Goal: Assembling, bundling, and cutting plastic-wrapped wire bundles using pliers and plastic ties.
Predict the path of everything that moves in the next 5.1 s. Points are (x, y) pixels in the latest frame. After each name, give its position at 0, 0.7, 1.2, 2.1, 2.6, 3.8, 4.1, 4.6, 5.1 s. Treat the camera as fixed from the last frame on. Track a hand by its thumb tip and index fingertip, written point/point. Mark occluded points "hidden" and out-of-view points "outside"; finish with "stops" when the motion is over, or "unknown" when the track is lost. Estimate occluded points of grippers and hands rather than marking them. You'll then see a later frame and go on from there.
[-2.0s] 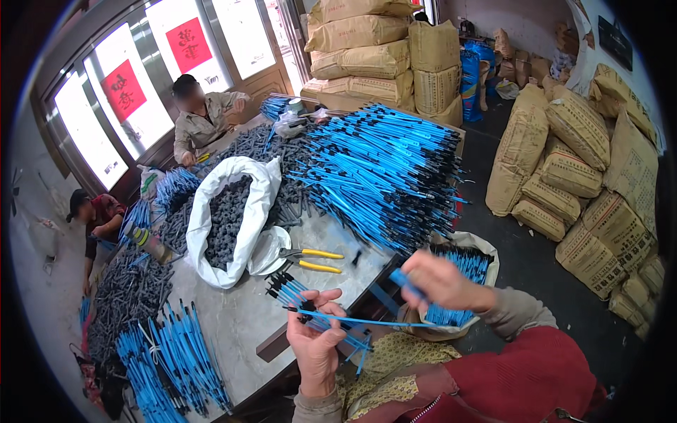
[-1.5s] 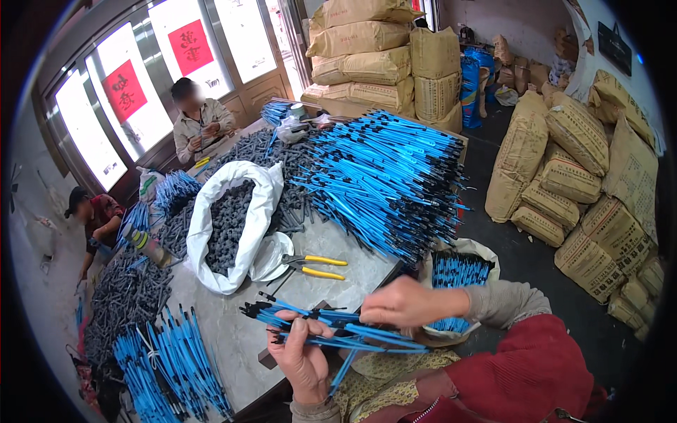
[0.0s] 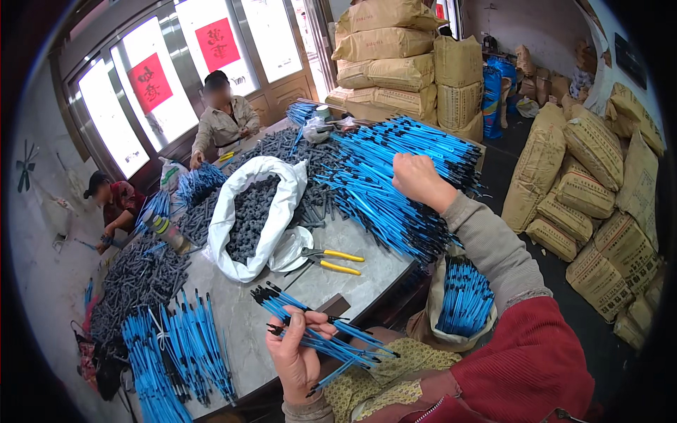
bundle of blue rods with black tips: (317, 332) (303, 324) (290, 319) (299, 329) (301, 339) (306, 340) (307, 345) (313, 353) (316, 364)
few blue rods with black tips: hidden (337, 207) (338, 305) hidden hidden hidden hidden hidden hidden
few blue rods with black joints: hidden hidden hidden hidden hidden (340, 162) (334, 158) (346, 155) (354, 164)
left hand: (294, 314)/(298, 311) (287, 309)/(279, 307) (290, 306)/(270, 304) (269, 319)/(260, 312) (275, 329)/(273, 319) (288, 326)/(294, 324) (288, 329)/(294, 327) (290, 335)/(295, 333) (291, 345)/(294, 343)
right hand: (399, 173)/(401, 169) (385, 224)/(396, 217) (380, 318)/(389, 313) (363, 356)/(374, 351) (367, 274)/(373, 272) (360, 169)/(366, 169) (348, 161)/(357, 165) (364, 163)/(371, 161) (362, 160)/(373, 167)

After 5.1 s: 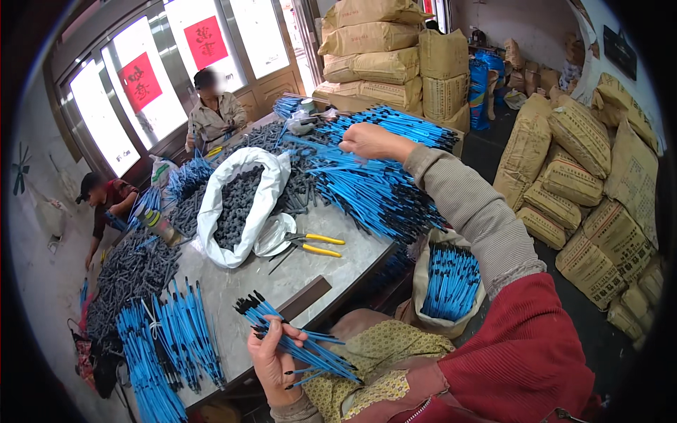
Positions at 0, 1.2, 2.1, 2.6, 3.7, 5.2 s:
bundle of blue rods with black tips: (296, 341) (308, 344) (363, 240) (381, 241) (295, 328) (300, 349)
few blue rods with black joints: (332, 150) (336, 162) (322, 162) (315, 108) (320, 283) hidden
left hand: (271, 321)/(276, 319) (288, 322)/(292, 323) (358, 198)/(343, 200) (381, 204)/(367, 206) (295, 326)/(278, 310) (287, 338)/(302, 328)
right hand: (340, 146)/(351, 153) (361, 168)/(359, 159) (334, 170)/(339, 162) (319, 120)/(324, 116) (371, 303)/(364, 301) (351, 329)/(345, 320)

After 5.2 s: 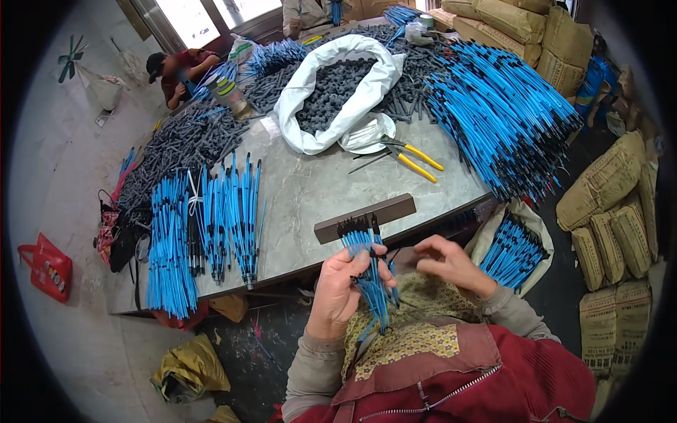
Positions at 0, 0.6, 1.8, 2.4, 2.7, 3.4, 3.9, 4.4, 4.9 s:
bundle of blue rods with black tips: (368, 275) (370, 273) (386, 314) (393, 291) (393, 309) (387, 330) (384, 332) (394, 330) (396, 330)
left hand: (361, 258)/(377, 249) (381, 263)/(375, 238) (393, 305)/(399, 293) (390, 272)/(398, 261) (395, 317)/(412, 301) (397, 341)/(415, 325) (383, 324)/(412, 314) (405, 346)/(423, 339) (405, 357)/(423, 346)
right hand: (416, 266)/(413, 253) (386, 305)/(382, 320) (405, 311)/(400, 305) (401, 325)/(390, 319) (402, 315)/(398, 313) (395, 265)/(399, 278) (388, 268)/(393, 287) (391, 275)/(391, 278) (388, 279)/(380, 281)

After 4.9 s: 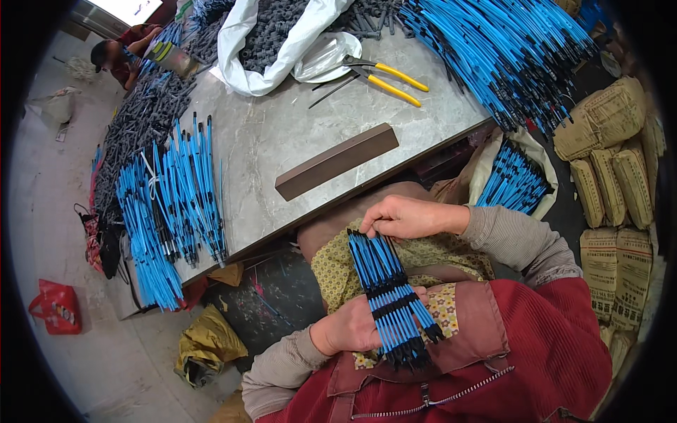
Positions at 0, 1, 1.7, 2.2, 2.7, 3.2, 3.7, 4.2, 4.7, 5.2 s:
bundle of blue rods with black tips: (389, 296) (390, 292) (375, 271) (346, 198) (334, 178) (332, 181) (330, 183) (332, 188) stops
thin metal wire: hidden hidden hidden hidden hidden hidden (312, 75) (328, 126) (320, 128) (312, 124)
left hand: (402, 331)/(423, 317) (400, 329)/(418, 315) (397, 301)/(409, 282) (353, 179)/(359, 159) (337, 163)/(343, 147) (322, 159)/(333, 147) (317, 158)/(328, 145) (309, 157)/(325, 147) (311, 159)/(330, 150) (310, 161)/(331, 152)
right hand: (374, 231)/(365, 234) (336, 251)/(364, 245) (321, 207)/(343, 198) (290, 141)/(306, 135) (322, 61)/(325, 59) (325, 58)/(327, 55) (320, 67)/(318, 66) (339, 122)/(334, 123) (337, 122)/(331, 123) (331, 124)/(327, 124)

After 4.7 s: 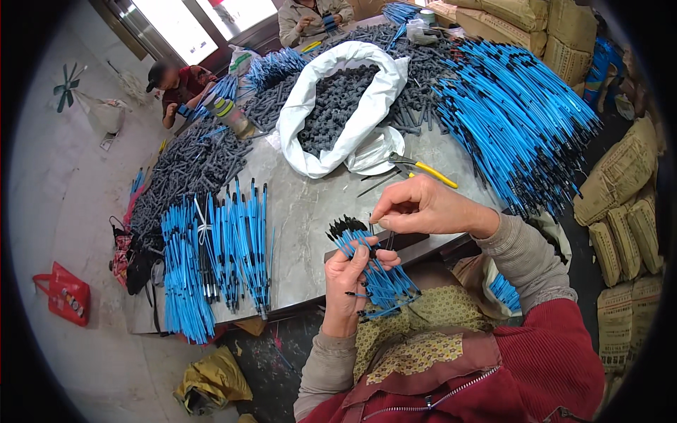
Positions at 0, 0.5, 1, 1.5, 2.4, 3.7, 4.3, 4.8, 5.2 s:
right hand: (386, 224)/(381, 223) (381, 225)/(378, 223) (378, 227)/(364, 221) (376, 229)/(363, 221) (379, 226)/(362, 221) (369, 226)/(354, 223) (371, 230)/(360, 228) (369, 233)/(359, 230) (368, 238)/(349, 227)

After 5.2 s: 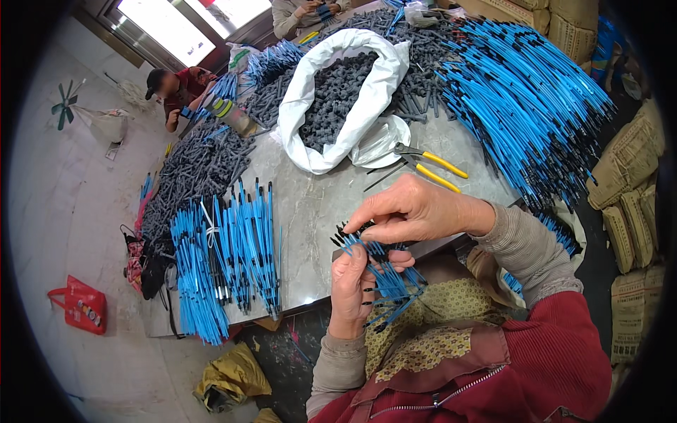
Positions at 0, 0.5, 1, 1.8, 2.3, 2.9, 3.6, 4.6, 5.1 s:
left hand: (354, 245)/(385, 239) (353, 247)/(387, 242) (349, 251)/(389, 241) (350, 251)/(385, 234) (354, 254)/(384, 235) (334, 255)/(385, 238) (334, 248)/(386, 242) (384, 261)/(391, 249) (383, 263)/(390, 251)
right hand: (372, 241)/(351, 229) (372, 239)/(353, 228) (371, 238)/(351, 233) (372, 238)/(353, 234) (372, 237)/(356, 236) (368, 247)/(355, 246) (390, 231)/(396, 222) outside outside

